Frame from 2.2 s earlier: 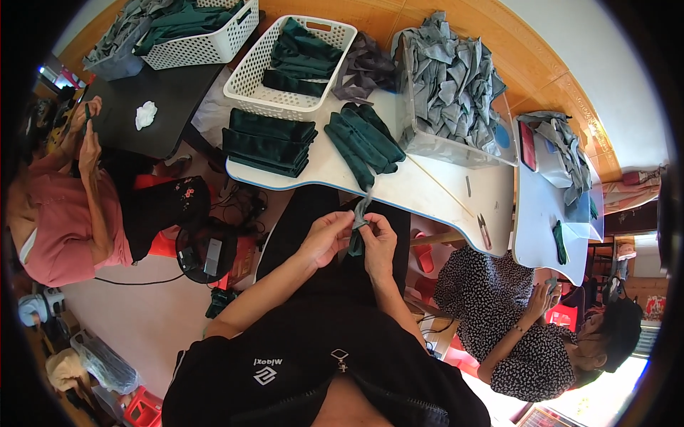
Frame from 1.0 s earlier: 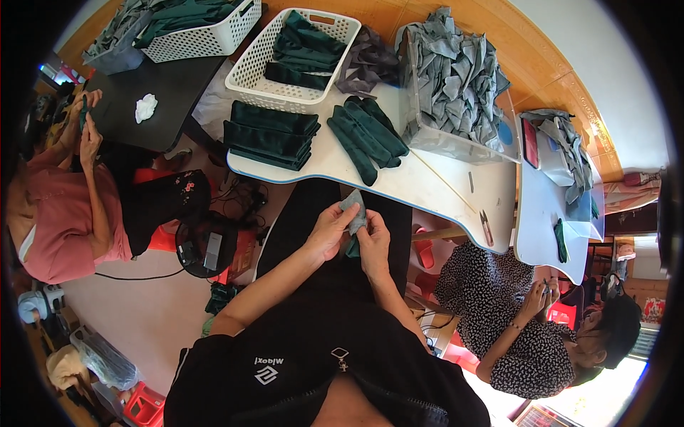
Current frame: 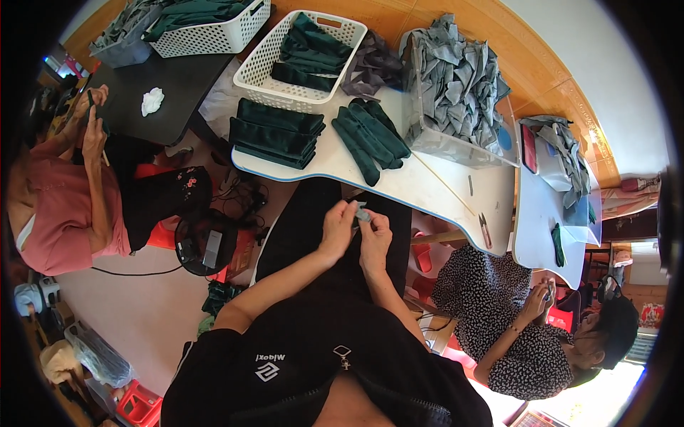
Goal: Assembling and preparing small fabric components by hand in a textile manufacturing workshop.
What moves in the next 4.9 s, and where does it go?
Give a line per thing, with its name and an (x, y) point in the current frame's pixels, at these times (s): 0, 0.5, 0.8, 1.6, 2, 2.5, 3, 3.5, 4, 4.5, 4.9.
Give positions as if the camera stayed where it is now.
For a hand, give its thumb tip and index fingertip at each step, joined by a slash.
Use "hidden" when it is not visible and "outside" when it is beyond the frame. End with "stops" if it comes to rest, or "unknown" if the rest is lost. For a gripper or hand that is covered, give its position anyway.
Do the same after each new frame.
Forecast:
grey and green velvet fabric strip: (361, 213) (340, 226) (331, 247) (408, 229) (470, 162) (400, 137) stops
grey and green velvet fabric strip: hidden hidden hidden hidden hidden hidden (469, 134) (408, 193) (419, 206) (412, 215) (403, 226)
left hand: (354, 216)/(353, 230) (338, 207)/(330, 219) (347, 234)/(339, 241) (401, 240)/(406, 232) (444, 135)/(437, 128) (483, 219)/(484, 189) (443, 153)/(467, 160) (396, 181)/(404, 188) (404, 230)/(400, 227) (400, 229)/(399, 234) (400, 219)/(397, 219)
right hand: (352, 235)/(353, 227) (335, 245)/(336, 241) (336, 260)/(320, 263) (380, 258)/(383, 236) (477, 208)/(481, 192) (528, 106)/(530, 110) (500, 183)/(479, 171) (400, 240)/(404, 228) (401, 233)/(403, 232) (400, 236)/(403, 234) (399, 234)/(399, 227)

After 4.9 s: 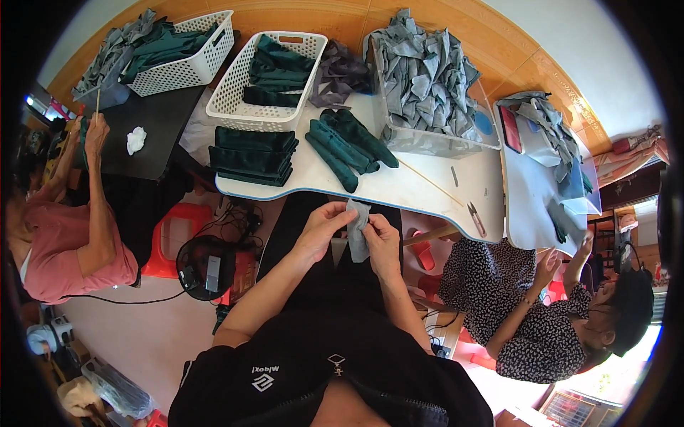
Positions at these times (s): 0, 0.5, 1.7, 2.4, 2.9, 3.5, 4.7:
grey and green velvet fabric strip: (358, 228) (358, 227) (319, 246) (339, 236) (325, 232) (346, 238) (330, 225)
left hand: (351, 222)/(350, 223) (353, 231)/(354, 234) (330, 237)/(320, 248) (325, 239)/(329, 230) (316, 232)/(318, 227) (333, 251)/(338, 240) (326, 233)/(329, 234)
right hand: (358, 237)/(357, 230) (359, 234)/(356, 226) (324, 253)/(322, 262) (372, 238)/(347, 245) (355, 251)/(349, 237) (361, 234)/(356, 244) (334, 243)/(332, 237)

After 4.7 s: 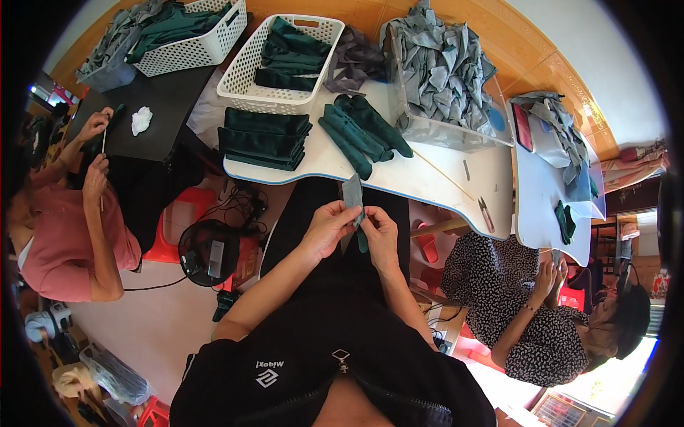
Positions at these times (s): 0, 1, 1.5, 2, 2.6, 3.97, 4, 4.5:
grey and green velvet fabric strip: (356, 211) (348, 207) (344, 209) (331, 222) (316, 248) (371, 128) stops
left hand: (353, 219)/(355, 220) (350, 226)/(356, 230) (344, 224)/(353, 227) (331, 205)/(320, 214) (333, 234)/(331, 232) (427, 117)/(418, 100) (431, 126)/(423, 108) (429, 181)/(429, 160)
right hand: (360, 230)/(358, 224) (349, 228)/(348, 218) (347, 226)/(349, 215) (331, 240)/(334, 233) (330, 262)/(318, 275) (505, 158)/(506, 147) (515, 146)/(514, 138) (508, 49)/(511, 61)

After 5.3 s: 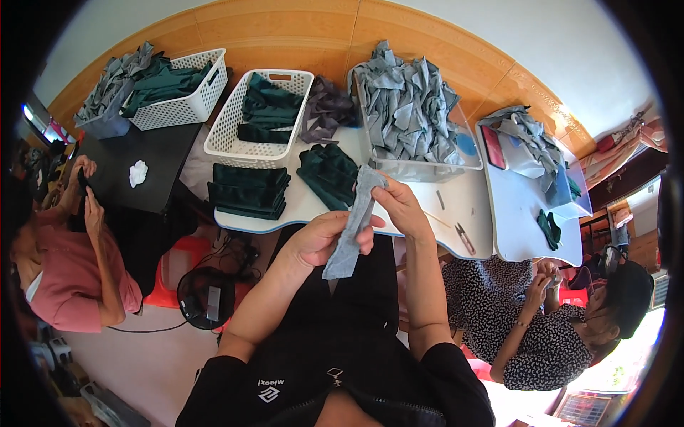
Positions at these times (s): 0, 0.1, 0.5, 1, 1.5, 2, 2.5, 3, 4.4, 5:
grey and green velvet fabric strip: (356, 222) (354, 218) (346, 217) (355, 238) (358, 233) (355, 237) (354, 245) (344, 245) (317, 255) (348, 256)
left hand: (353, 224)/(374, 231) (346, 222)/(358, 224) (346, 224)/(347, 219) (346, 247)/(346, 249) (346, 236)/(348, 238) (349, 243)/(351, 244) (358, 249)/(359, 248) (347, 248)/(357, 254) (307, 263)/(309, 258) (333, 270)/(336, 261)
right hand: (369, 199)/(357, 195) (372, 202)/(363, 197) (349, 248)/(350, 243) (349, 252)/(352, 252) (356, 250)/(355, 245) (356, 247)/(354, 239) (357, 253)/(354, 243) (348, 251)/(346, 240) (344, 293)/(343, 259) (356, 252)/(348, 237)

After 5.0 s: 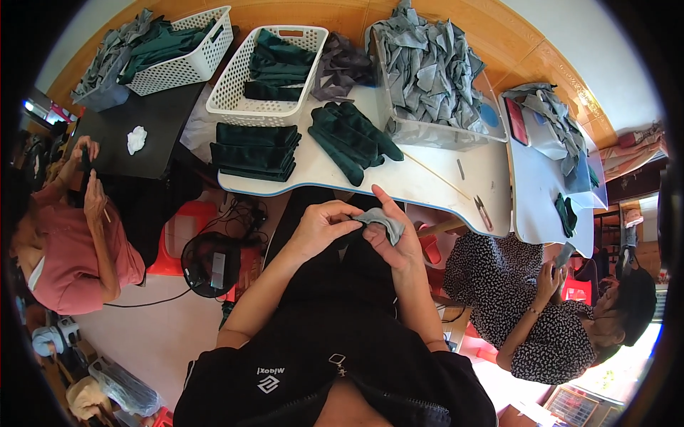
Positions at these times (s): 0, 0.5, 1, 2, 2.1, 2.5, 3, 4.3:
grey and green velvet fabric strip: (372, 222) (359, 201) (371, 211) (360, 221) (361, 221) (357, 221) (326, 258) (417, 187)
left hand: (352, 239)/(356, 228) (351, 222)/(351, 224) (362, 231)/(364, 234) (364, 229)/(371, 240) (364, 230)/(370, 240) (355, 211)/(349, 215) (354, 244)/(343, 242) (396, 178)/(394, 168)
right hand: (383, 218)/(372, 199) (354, 229)/(360, 224) (371, 237)/(372, 229) (365, 237)/(364, 227) (365, 235)/(364, 225) (355, 232)/(359, 224) (328, 272)/(333, 281) (447, 243)/(443, 237)

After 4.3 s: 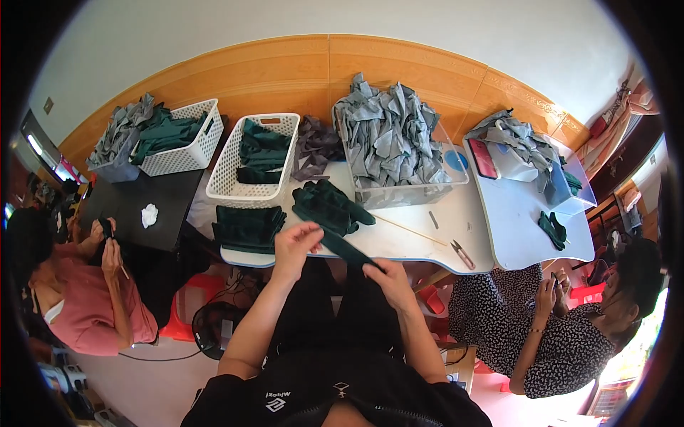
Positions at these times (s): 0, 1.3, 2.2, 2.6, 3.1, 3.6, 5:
grey and green velvet fabric strip: (340, 246) hidden (319, 205) stops
grey and green velvet fabric strip: hidden (288, 214) (314, 240) (320, 244) (324, 248) (314, 247) (316, 259)
left hand: (310, 241)/(311, 235) (271, 213)/(287, 208) (305, 250)/(307, 250) (313, 254)/(314, 253) (320, 262)/(320, 257) (310, 248)/(313, 252) (310, 264)/(312, 264)
right hand: (357, 280)/(356, 276) (316, 250)/(314, 243) (311, 255)/(314, 253) (320, 257)/(322, 256) (326, 258)/(324, 255) (320, 261)/(318, 261) (317, 269)/(315, 271)

